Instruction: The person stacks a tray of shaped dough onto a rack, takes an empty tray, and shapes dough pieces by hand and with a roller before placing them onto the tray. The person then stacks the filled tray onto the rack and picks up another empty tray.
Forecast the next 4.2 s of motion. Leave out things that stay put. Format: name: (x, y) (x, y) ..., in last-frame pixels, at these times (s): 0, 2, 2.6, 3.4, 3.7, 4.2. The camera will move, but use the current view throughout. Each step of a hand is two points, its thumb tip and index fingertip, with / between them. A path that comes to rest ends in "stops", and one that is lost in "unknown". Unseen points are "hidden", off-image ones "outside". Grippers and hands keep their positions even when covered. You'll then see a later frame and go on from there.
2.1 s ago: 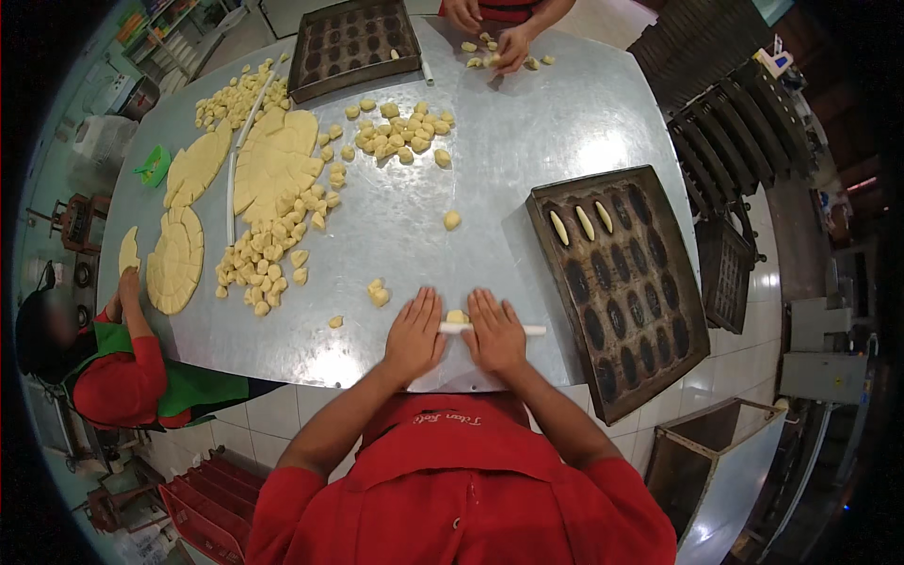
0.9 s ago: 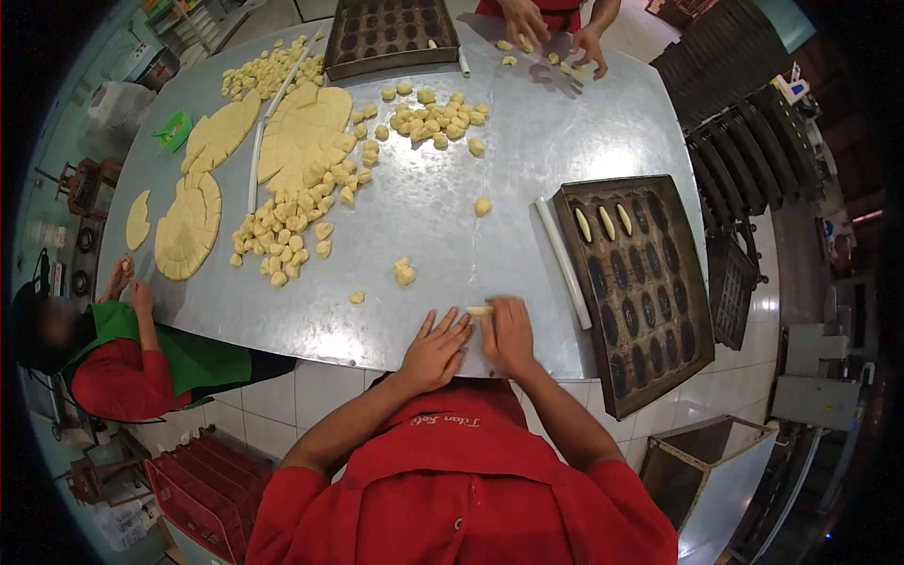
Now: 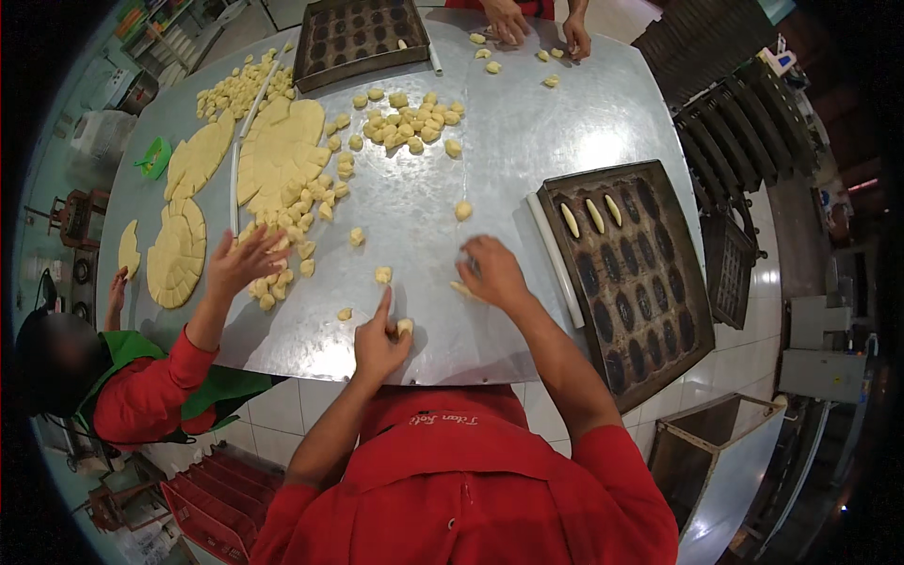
white rolling pin: (557, 260) (493, 303) (556, 263) stops
small yellow dough piece: (465, 290) (632, 205) stops
small yellow dough piece: (404, 326) (476, 308) (485, 305) (476, 297) (473, 293) (635, 200)
small yellow dough piece: (383, 274) (383, 274) (383, 274) (384, 271) (406, 300) (408, 309)
left hand: (407, 333)/(395, 300) (468, 279)/(466, 240) (470, 333)/(479, 301) (387, 279)/(381, 265) (403, 306)/(403, 292) (402, 317)/(405, 301)
right hand: (461, 263)/(466, 241) (486, 282)/(502, 247) (483, 332)/(492, 304) (444, 286)/(463, 246) (478, 293)/(482, 281) (638, 206)/(640, 204)

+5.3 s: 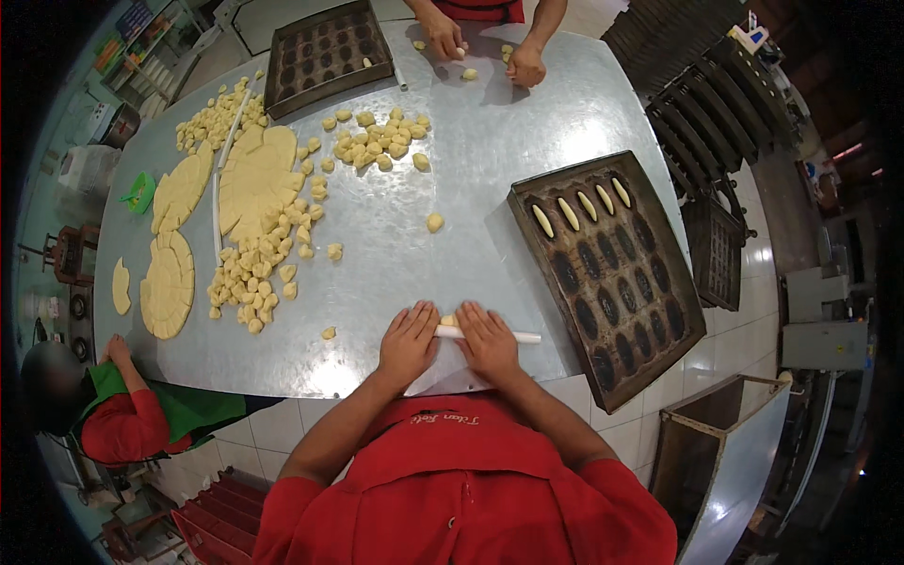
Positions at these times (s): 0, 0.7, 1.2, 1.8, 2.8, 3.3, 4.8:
white rolling pin: (468, 333) (496, 299) (538, 273) (538, 273) (538, 273) (493, 288) (514, 254)
small yellow dough piece: (449, 322) (451, 315) (442, 328) hidden (562, 266) (563, 275) (563, 275)
small yellow dough piece: (435, 222) (435, 222) (435, 222) (435, 222) (414, 307) (439, 333) (437, 338)
left hand: (436, 336)/(438, 306) (449, 330)/(445, 291) (431, 355)/(441, 337) (408, 261)/(412, 247) (412, 315)/(412, 298) (437, 346)/(443, 326) (432, 374)/(436, 348)
right hand: (458, 340)/(460, 308) (489, 312)/(496, 292) (450, 324)/(460, 292) (418, 302)/(425, 259) (562, 274)/(569, 265) (502, 314)/(510, 293) (448, 355)/(453, 323)

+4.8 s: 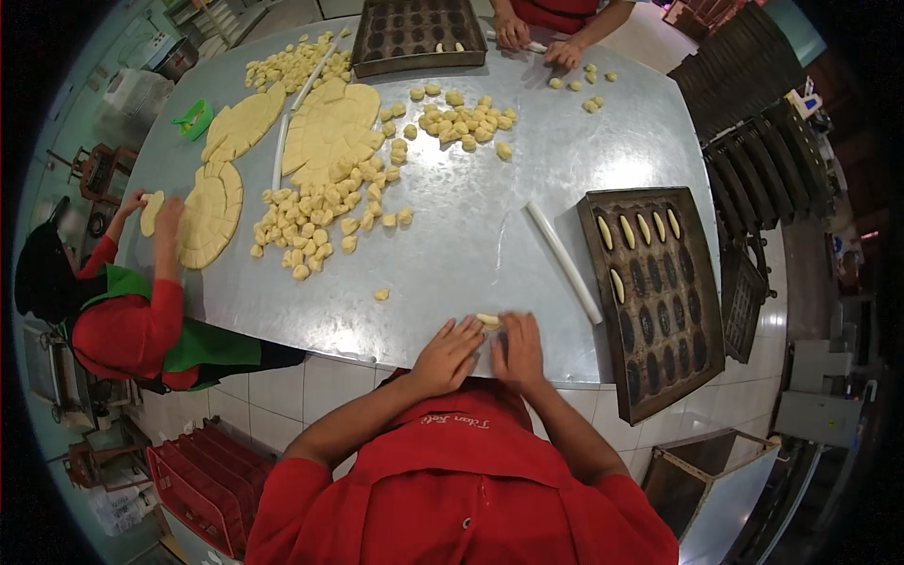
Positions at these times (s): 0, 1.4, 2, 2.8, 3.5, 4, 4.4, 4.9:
white rolling pin: (566, 261) (566, 261) (570, 252) (501, 292) (573, 252) stops
small yellow dough piece: (489, 321) (612, 261) (639, 277) stops
small yellow dough piece: (388, 219) (438, 294) (490, 308) (492, 299) (496, 305) (494, 295) (494, 286) (492, 275)
small yellow dough piece: (405, 216) (405, 216) (405, 216) (405, 216) (405, 216) (405, 216) (409, 214) (440, 290)
left hand: (472, 358)/(482, 332) (429, 299)/(433, 286) (474, 314)/(480, 300) (479, 277)/(476, 238) (471, 324)/(485, 297) (428, 280)/(436, 269) (406, 215)/(405, 209) (438, 302)/(437, 283)
right hand: (492, 341)/(503, 311) (606, 271)/(611, 267) (575, 277)/(586, 265) (509, 280)/(520, 249) (499, 332)/(502, 300) (466, 351)/(480, 308) (455, 260)/(469, 221) (506, 284)/(508, 278)

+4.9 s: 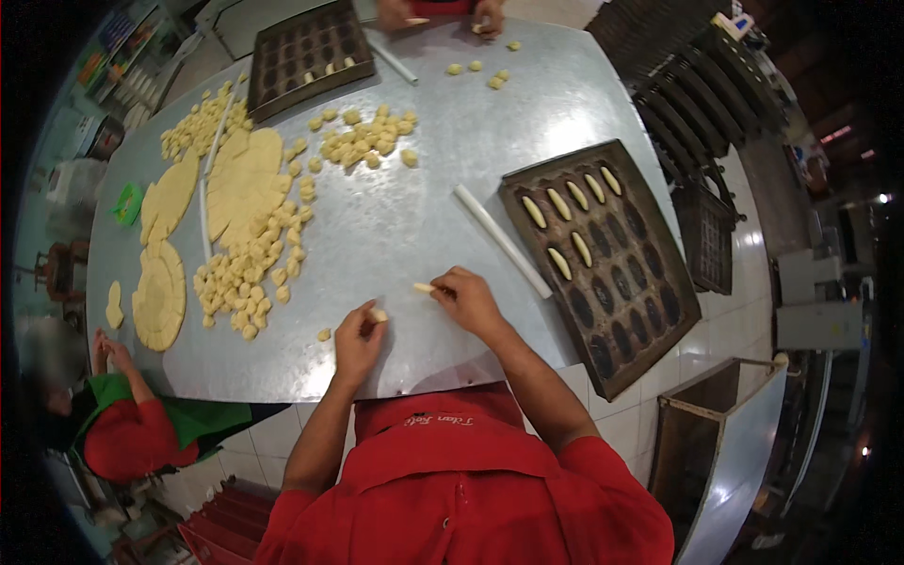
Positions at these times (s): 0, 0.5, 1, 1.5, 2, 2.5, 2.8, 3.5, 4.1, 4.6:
white rolling pin: (504, 240) (504, 240) (467, 275) (440, 292) (474, 275) (507, 234) stops
small yellow dough piece: (425, 288) (596, 231) (602, 237) stops
small yellow dough piece: (379, 315) (385, 320) (430, 316) (431, 309) (430, 309) (426, 322) (424, 316) (422, 300) (611, 223) (617, 230)
small yellow dough piece: hidden hidden hidden hidden hidden hidden hidden (347, 304) (369, 317) (434, 311)
left hand: (384, 325)/(378, 306) (387, 328)/(384, 313) (433, 329)/(439, 307) (417, 282)/(403, 244) (429, 322)/(418, 282) (425, 352)/(425, 325) (326, 297)/(321, 284) (341, 312)/(341, 298) (368, 326)/(366, 313) (424, 321)/(431, 304)
right hand: (444, 291)/(444, 284) (600, 236)/(604, 230) (479, 290)/(480, 269) (446, 277)/(452, 242) (471, 293)/(471, 268) (432, 298)/(438, 269) (418, 384)/(417, 339) (431, 304)/(430, 296) (617, 228)/(621, 226) (498, 259)/(507, 244)

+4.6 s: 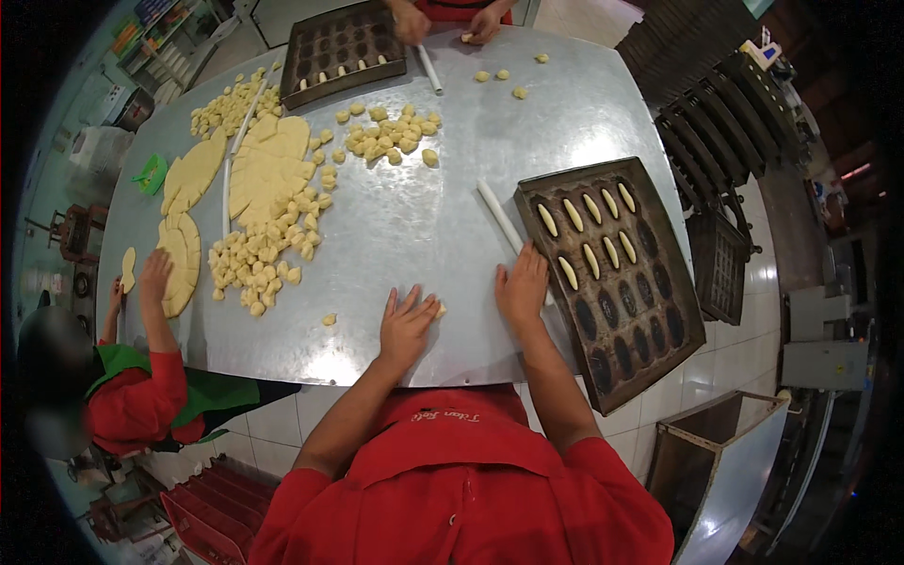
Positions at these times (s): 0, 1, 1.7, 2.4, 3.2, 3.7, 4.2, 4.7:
white rolling pin: (516, 242) (457, 317) (507, 238) (507, 238) (507, 238) (507, 238) (500, 238) (452, 318)
small yellow dough piece: (439, 309) (436, 295) (429, 315) (426, 289) (638, 235) stops
small yellow dough piece: hidden hidden hidden hidden hidden (351, 299) (449, 315) (462, 308)
handful of yellow dough pieces: hidden (296, 249) (296, 249) (292, 237) (319, 244) (349, 250) stops
left hand: (428, 319)/(437, 302) (428, 339)/(418, 298) (425, 352)/(428, 325) (318, 236)/(289, 213) (321, 260)/(309, 241) (362, 302)/(342, 290) (446, 324)/(440, 306) (443, 326)/(445, 292)
right hand: (506, 264)/(516, 251) (470, 323)/(469, 298) (423, 289)/(427, 260) (417, 257)/(426, 225) (636, 246)/(636, 242) (630, 243)/(642, 234) (504, 273)/(513, 249) (477, 318)/(481, 289)

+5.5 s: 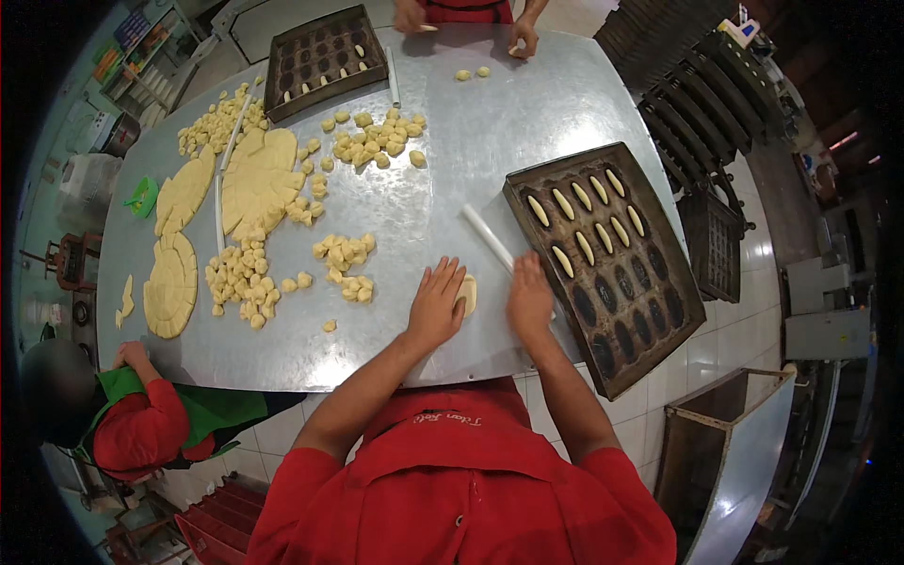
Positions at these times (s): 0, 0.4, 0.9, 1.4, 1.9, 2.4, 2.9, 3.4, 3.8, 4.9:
white rolling pin: (508, 260) (528, 248) (528, 248) (528, 248) (528, 248) (528, 248) (504, 247) (451, 326) (457, 333) (502, 263)
small yellow dough piece: (466, 294) (465, 307) (462, 294) (459, 282) (573, 275) (585, 304) stops
small yellow dough piece: hidden hidden hidden (378, 314) (390, 332) (418, 326) (440, 318) (447, 320) (446, 315) hidden
small clump of dough pieces: (357, 288) (357, 288) (357, 288) (366, 305) stops
left hand: (460, 305)/(461, 269) (449, 344)/(457, 316) (384, 328)/(376, 319) (378, 324)/(373, 319) (391, 341)/(388, 330) (415, 330)/(411, 317) (446, 348)/(455, 319) (434, 328)/(429, 295) (437, 338)/(426, 301) (383, 340)/(377, 328)
right hand: (506, 289)/(513, 266) (473, 328)/(477, 306) (432, 373)/(445, 327) (467, 275)/(471, 262) (573, 288)/(577, 280) (542, 301)/(551, 283) (505, 282)/(521, 255) (473, 322)/(472, 292) (470, 338)/(471, 312) (425, 377)/(428, 333)

